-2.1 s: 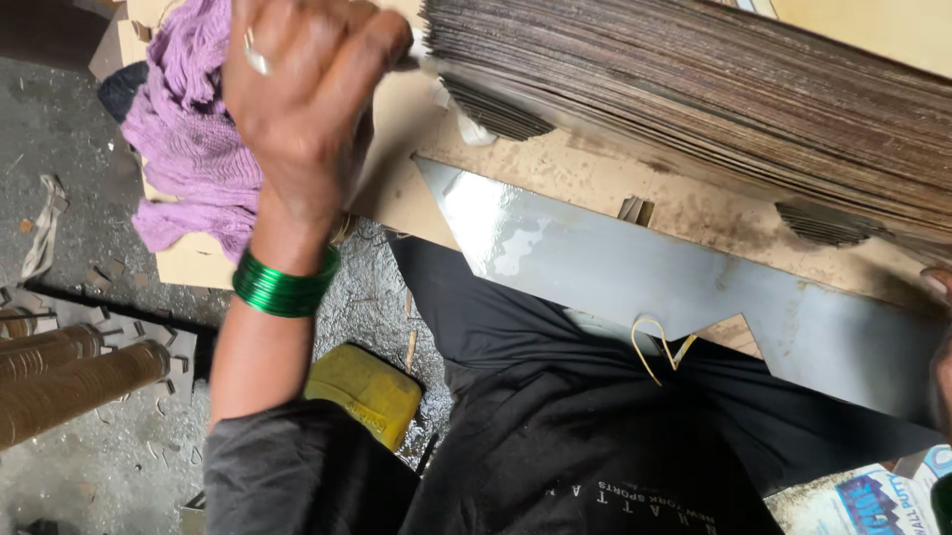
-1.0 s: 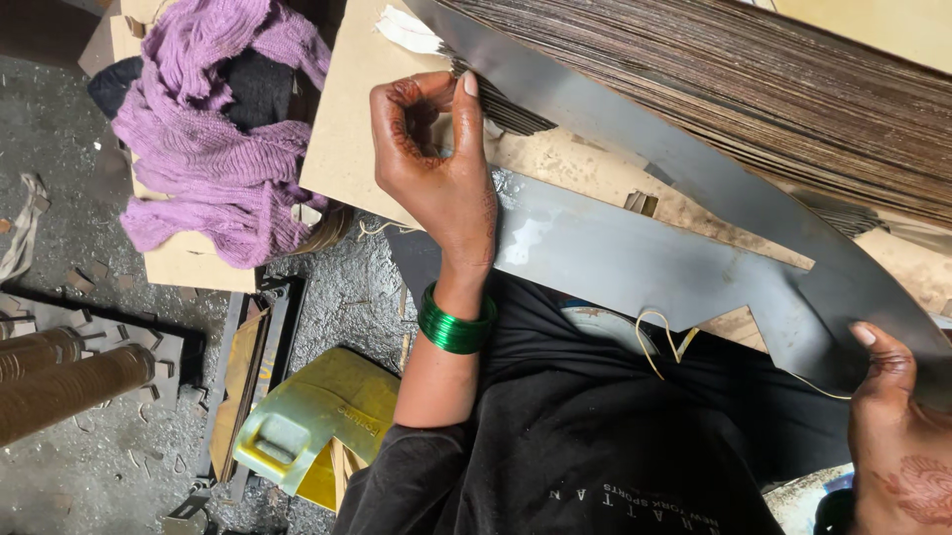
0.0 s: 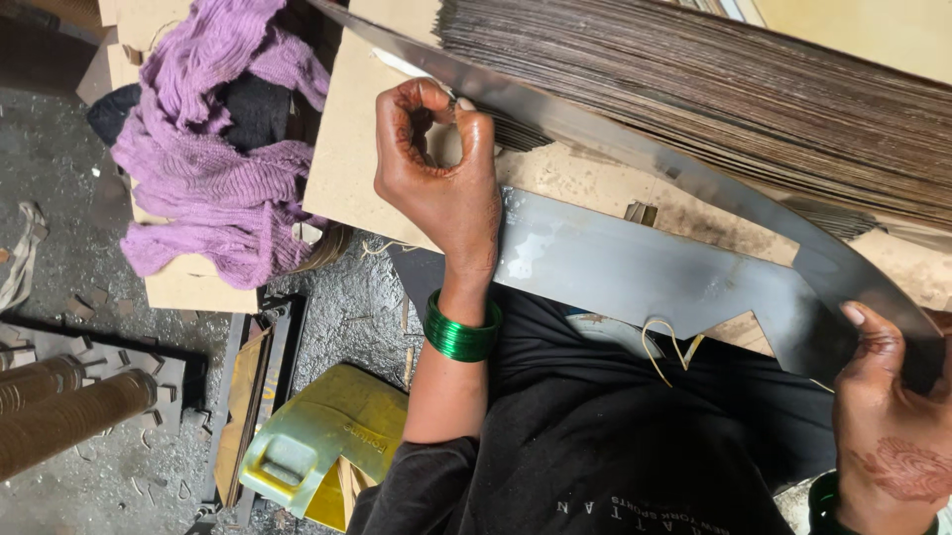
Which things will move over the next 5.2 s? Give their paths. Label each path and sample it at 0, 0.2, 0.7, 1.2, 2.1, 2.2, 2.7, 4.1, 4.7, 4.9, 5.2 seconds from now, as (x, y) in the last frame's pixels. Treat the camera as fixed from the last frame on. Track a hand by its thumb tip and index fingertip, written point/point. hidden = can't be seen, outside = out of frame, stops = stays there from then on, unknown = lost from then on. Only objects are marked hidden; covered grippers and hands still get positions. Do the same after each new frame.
thin dark steel strip: (692, 178) (700, 184) (720, 195) (814, 227) (876, 230) hidden hidden hidden hidden hidden hidden
left hand: (464, 109)/(443, 104) (459, 116)/(439, 108) (460, 110)/(441, 100) (445, 124)/(388, 85) (577, 180)/(550, 93) (718, 237)/(752, 183) (827, 228)/(886, 191) (884, 229)/(903, 218) (900, 227)/(889, 220) (899, 219)/(880, 223) (924, 220)/(888, 225)
right hand: (876, 349)/(896, 338) (874, 342)/(885, 330) (894, 323)/(928, 306) outside (917, 262)/outside (916, 271)/outside outside outside outside outside outside

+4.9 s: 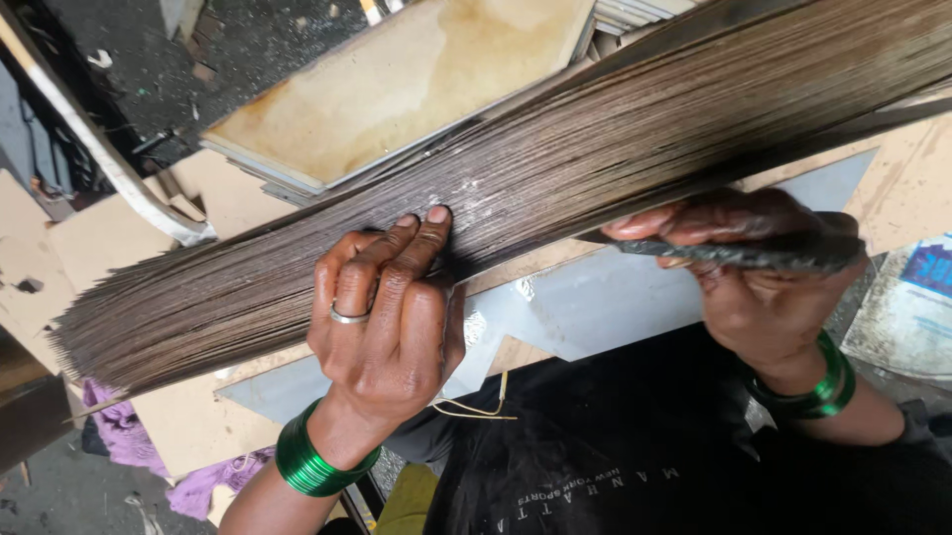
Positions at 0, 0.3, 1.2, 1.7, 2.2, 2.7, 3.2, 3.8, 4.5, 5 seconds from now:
knife with black taped handle: (726, 253) (673, 357) (716, 321) (744, 301) (669, 352) (705, 285) (537, 101) (543, 66) stops
left hand: (449, 253)/(430, 274) (453, 252)/(431, 275) (442, 258)/(426, 289) (448, 257)/(433, 289) (444, 252)/(438, 266) (449, 262)/(445, 262) (366, 301)/(343, 198) (335, 292)/(407, 260) (360, 278)/(396, 240) (394, 256)/(366, 206)
right hand: (689, 252)/(677, 233) (634, 313)/(623, 309) (673, 309)/(644, 286) (665, 311)/(641, 284) (624, 328)/(626, 312) (735, 315)/(715, 283) (558, 118)/(541, 76) (672, 166)/(616, 142) (704, 153)/(665, 120) (691, 113)/(649, 99)

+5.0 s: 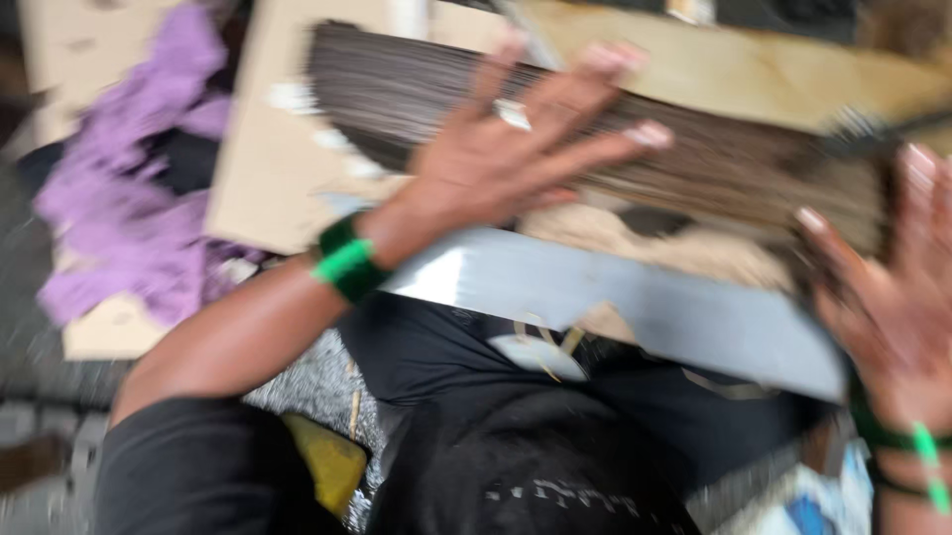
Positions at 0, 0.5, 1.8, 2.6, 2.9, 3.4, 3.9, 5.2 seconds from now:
light grey notched steel sheet: (602, 279) (602, 279) (602, 279) (610, 286) (599, 300) (640, 340) outside (833, 100)
left hand: (557, 203)/(636, 142) (583, 149)/(635, 167) (635, 333)/(668, 248) (579, 344)/(592, 249) (548, 348)/(564, 256) (605, 334)/(649, 315) outside (702, 148)/(781, 22)
right hand: (816, 253)/(810, 222) (793, 235)/(790, 206) (849, 231)/(856, 190) (618, 365)/(687, 278) (607, 378)/(677, 289) (664, 368)/(795, 369) outside (937, 192)/outside

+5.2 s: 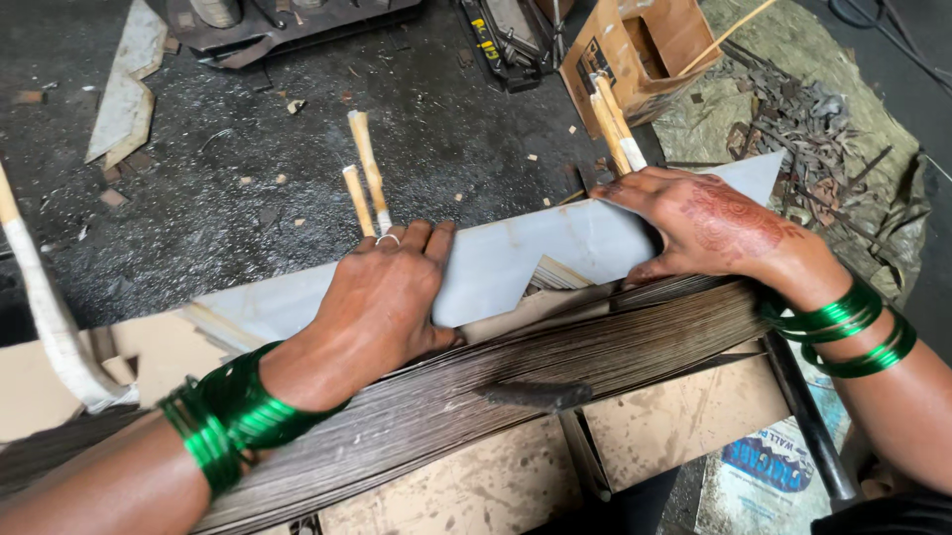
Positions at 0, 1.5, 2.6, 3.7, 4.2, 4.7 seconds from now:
light grey notched steel sheet: (528, 241) (237, 206) (192, 223) stops
bunch of yellow-stained notched steel sheets: (562, 272) (562, 272) (490, 254) (512, 249) (532, 237) (458, 169)
left hand: (447, 341)/(444, 221) (203, 286)/(184, 137) (403, 332)/(395, 252) (395, 334)/(404, 256) (384, 363)/(378, 231) unknown
right hand: (636, 281)/(598, 193) (644, 278)/(585, 170) (666, 266)/(611, 184) (721, 274)/(604, 191) (743, 302)/(632, 158) (786, 290)/(797, 226)

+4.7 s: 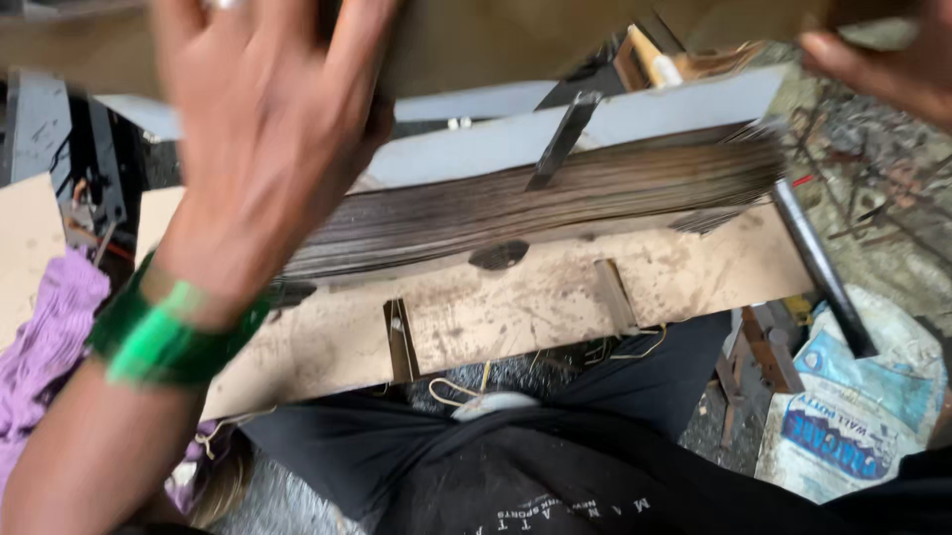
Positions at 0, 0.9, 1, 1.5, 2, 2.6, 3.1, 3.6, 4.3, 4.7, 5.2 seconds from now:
bunch of yellow-stained notched steel sheets: (521, 37) (515, 356) (517, 355) (511, 363) (512, 363) (502, 350) (502, 346) (508, 345) (515, 354) (510, 344) (514, 328)
grey notched steel sheet with rust marks: hidden hidden hidden hidden hidden hidden (518, 334) (555, 49) (435, 170) stops
right hand: (758, 80)/(770, 41) (636, 345)/(625, 301) (620, 330)/(600, 295) (594, 350)/(553, 331) (599, 359)/(514, 328) (591, 323)/(514, 319) (595, 285)/(573, 264) (662, 2)/outside (655, 360)/(655, 283) (614, 310)/(610, 310) (577, 311)/(571, 274)

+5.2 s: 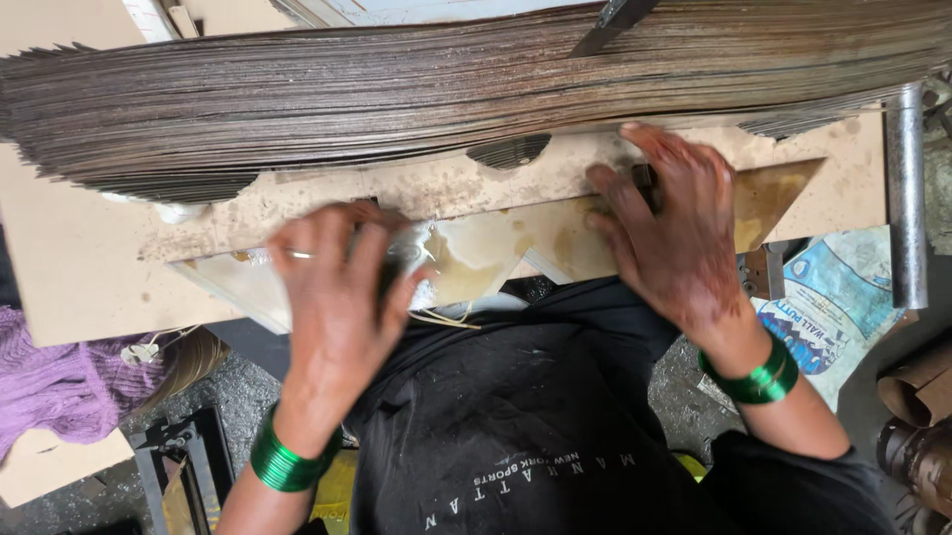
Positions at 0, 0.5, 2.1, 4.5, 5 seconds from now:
knife with black taped handle: (613, 22) (613, 22) (613, 22) hidden (708, 163)
bunch of yellow-stained notched steel sheets: (513, 238) (516, 239) (540, 238) stops
thin brownish steel strip: hidden hidden (691, 170) (538, 133) hidden
left hand: (443, 279)/(412, 222) (497, 307)/(474, 209) (501, 232)/(487, 218) (479, 125)/(499, 110) (464, 115)/(511, 74)
right hand: (596, 225)/(600, 177) (554, 276)/(560, 198) (948, 121)/(938, 101) (771, 38)/(773, 9) (798, 201)/(793, 165)

